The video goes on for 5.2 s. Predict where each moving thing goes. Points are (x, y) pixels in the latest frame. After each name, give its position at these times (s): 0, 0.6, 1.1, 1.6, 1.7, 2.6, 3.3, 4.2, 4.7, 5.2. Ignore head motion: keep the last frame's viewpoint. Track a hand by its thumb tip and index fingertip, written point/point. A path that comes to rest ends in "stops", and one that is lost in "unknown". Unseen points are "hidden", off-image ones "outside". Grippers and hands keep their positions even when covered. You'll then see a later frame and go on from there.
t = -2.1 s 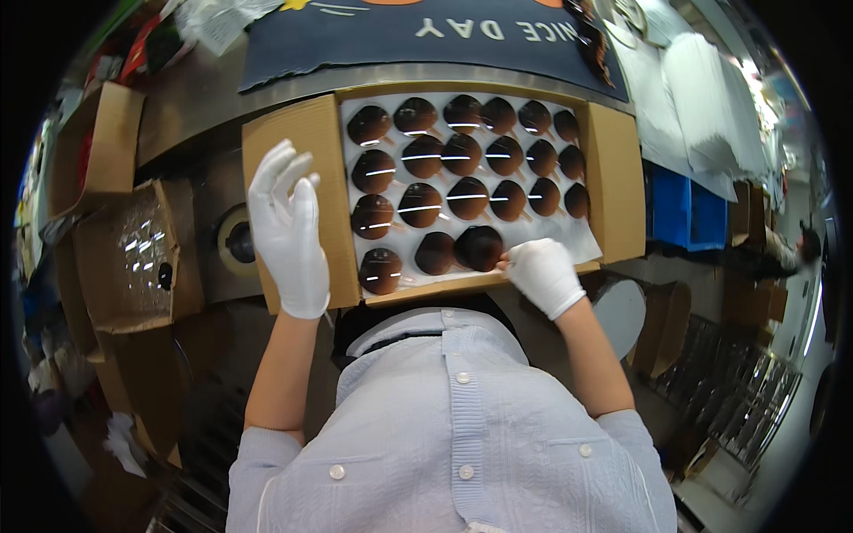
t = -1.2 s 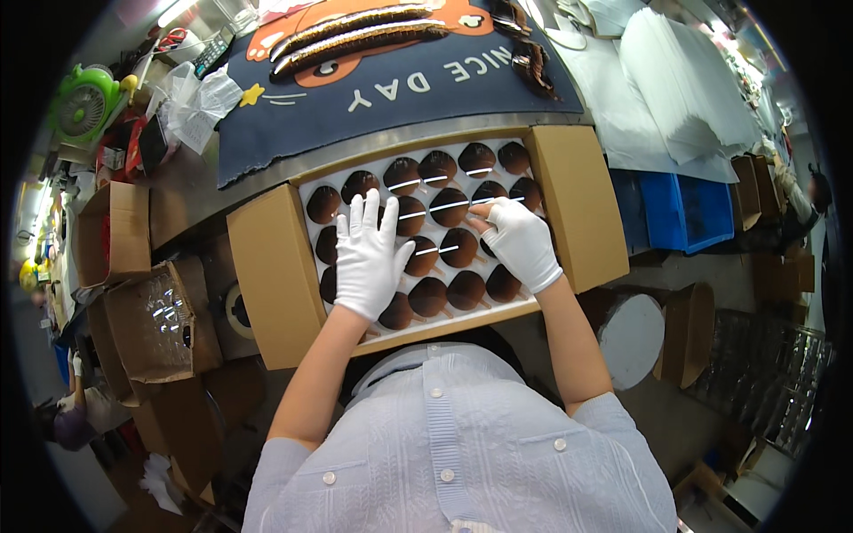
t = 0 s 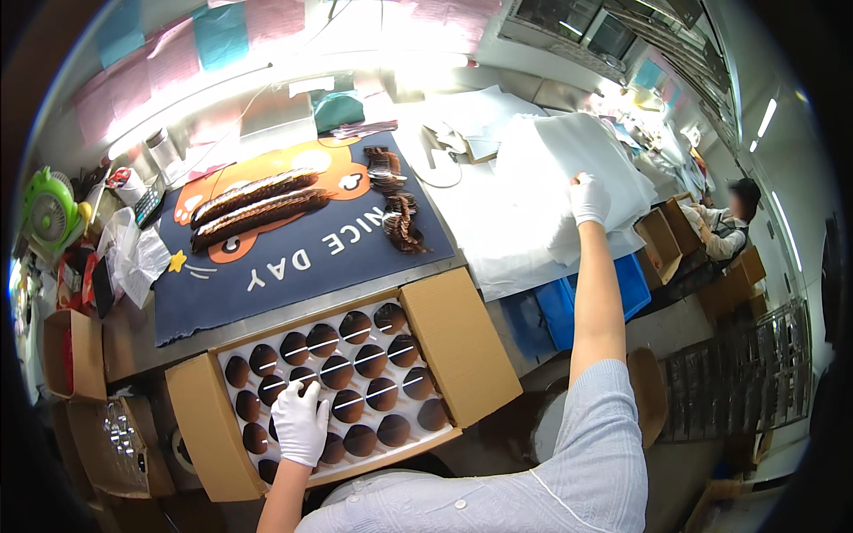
white translucent foam sheet: (562, 173) (354, 361) (324, 397) (328, 396) (321, 399) stops
stack of brown tinted lenses: (260, 220) (260, 220) (260, 220) (260, 220) (260, 220) (216, 258) (255, 409) (254, 415) (269, 429) (269, 462)
left hand: (324, 403)/(315, 386) (289, 399)/(274, 373) (259, 427)/(233, 394) (304, 415)/(276, 383) (286, 393)/(251, 360) (209, 264)/(185, 250) (259, 413)/(243, 389) (248, 413)/(240, 389) (259, 418)/(261, 404) (251, 451)/(260, 436)
right hand: (571, 176)/(579, 176) (335, 369)/(330, 349) (333, 363)/(324, 332) (348, 357)/(349, 321) (341, 335)/(337, 303) (205, 236)/(213, 232) (285, 418)/(286, 409) (398, 340)/(411, 338) (292, 439)/(292, 433) (272, 417)/(280, 409)

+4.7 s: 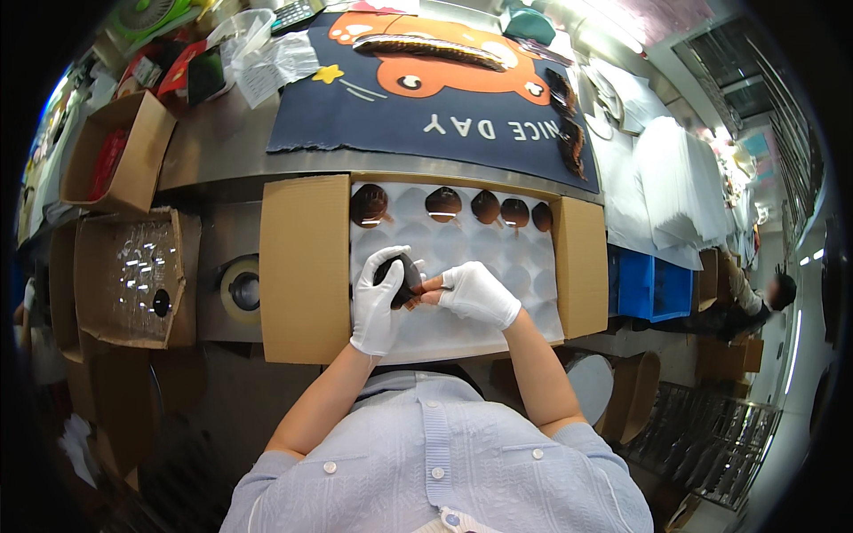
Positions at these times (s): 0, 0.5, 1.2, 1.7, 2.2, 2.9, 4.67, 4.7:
stack of brown tinted lenses: (399, 280) (376, 319) (400, 281) (385, 289) (335, 275) hidden (332, 257) (329, 257)
left hand: (400, 264)/(403, 250) (367, 301)/(379, 286) (409, 284)/(386, 244) (372, 271)/(380, 259) (315, 251)/(331, 239) (472, 293)/(475, 273) (353, 258)/(347, 236) (344, 255)/(340, 233)
right hand: (426, 298)/(421, 292) (402, 269)/(410, 263) (494, 282)/(498, 273) (421, 314)/(426, 306) (488, 298)/(500, 300) (497, 304)/(506, 302) (525, 302)/(534, 271) (525, 302)/(533, 270)

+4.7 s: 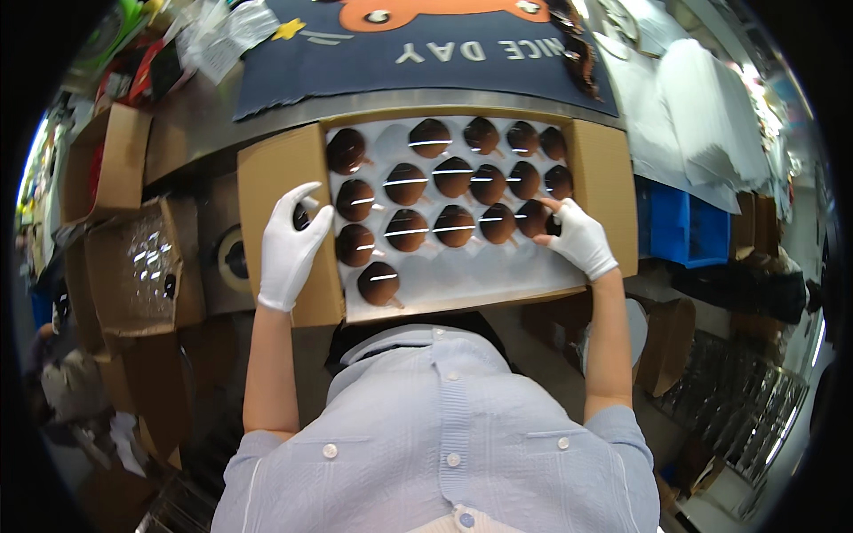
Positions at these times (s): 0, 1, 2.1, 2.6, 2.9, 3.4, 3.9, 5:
stack of brown tinted lenses: (304, 216) (364, 244) hidden hidden hidden hidden hidden hidden
left hand: (321, 211)/(315, 189) (383, 228)/(381, 225) (425, 287)/(430, 256) (417, 292)/(420, 266) (470, 283)/(472, 264) (385, 247)/(382, 235) (377, 247)/(376, 236) (453, 199)/(467, 171)
right hand: (539, 241)/(547, 205) (384, 279)/(385, 266) (568, 278)/(576, 282) (553, 271)/(554, 251) (491, 286)/(477, 255) (404, 188)/(410, 179) (416, 162)/(432, 160) (523, 155)/(526, 155)

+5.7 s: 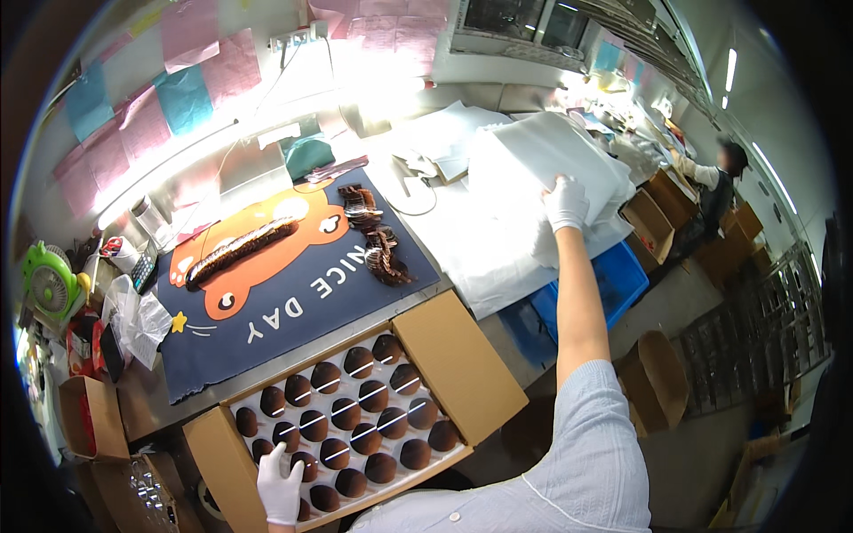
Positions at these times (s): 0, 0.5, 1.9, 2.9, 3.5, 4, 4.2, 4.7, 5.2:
white translucent foam sheet: (546, 171) (550, 172) (338, 435) (349, 431) stops
stack of brown tinted lenses: (243, 251) (243, 251) (243, 251) (244, 252) (233, 286) (230, 391) (266, 436) (278, 475) (277, 455)
left hand: (299, 466)/(284, 446) (298, 479)/(283, 461) (292, 462)/(255, 435) (237, 298)/(197, 283) (238, 293)/(222, 272) (235, 390)/(217, 375) (271, 434)/(258, 415) (274, 463)/(270, 448) (273, 447)/(264, 428)
right hand: (546, 185)/(557, 174) (544, 183)/(546, 183) (384, 390)/(384, 372) (314, 213)/(304, 208) (223, 271)/(225, 265) (250, 382)/(251, 386) (292, 438)/(293, 436) (282, 408)/(290, 399) (400, 354)/(410, 352)

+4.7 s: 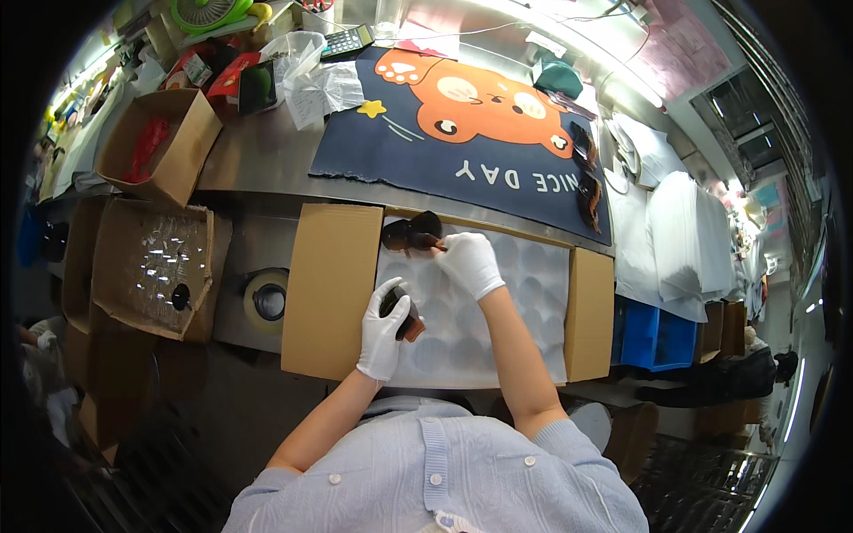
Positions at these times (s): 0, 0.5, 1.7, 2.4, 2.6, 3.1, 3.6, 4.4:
stack of brown tinted lenses: (397, 312) (439, 291) (409, 323) (452, 309) (458, 303) (460, 305) (473, 310) (352, 289)
left hand: (406, 297)/(402, 281) (422, 282)/(418, 259) (393, 305)/(395, 287) (440, 317)/(437, 283) (442, 310)/(447, 285) (445, 301)/(442, 274) (449, 300)/(446, 283) (328, 260)/(339, 249)
right hand: (432, 251)/(441, 248) (551, 276)/(556, 279) (536, 303)/(544, 306) (475, 299)/(484, 299) (502, 303)/(516, 306) (506, 302)/(512, 299) (463, 336)/(461, 328) (441, 333)/(449, 331)

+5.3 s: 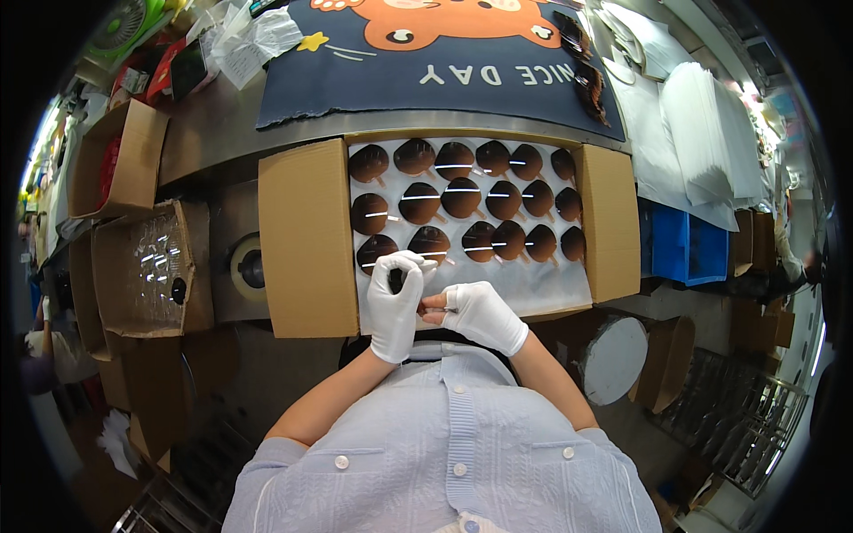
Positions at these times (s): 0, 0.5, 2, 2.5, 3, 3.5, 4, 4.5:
left hand: (420, 272)/(413, 267) (330, 242)/(301, 209) (472, 291)/(476, 262) (477, 261)/(472, 232) (433, 262)/(425, 236) (441, 263)/(437, 243) (433, 268)/(429, 248) (442, 263)/(440, 245)
right hand: (426, 318)/(421, 305) (429, 312)/(433, 305) (552, 294)/(559, 294) (579, 248)/(581, 248) (712, 140)/(720, 140) (715, 137)/(717, 137) (701, 127)/(704, 130) (737, 127)/(736, 131)

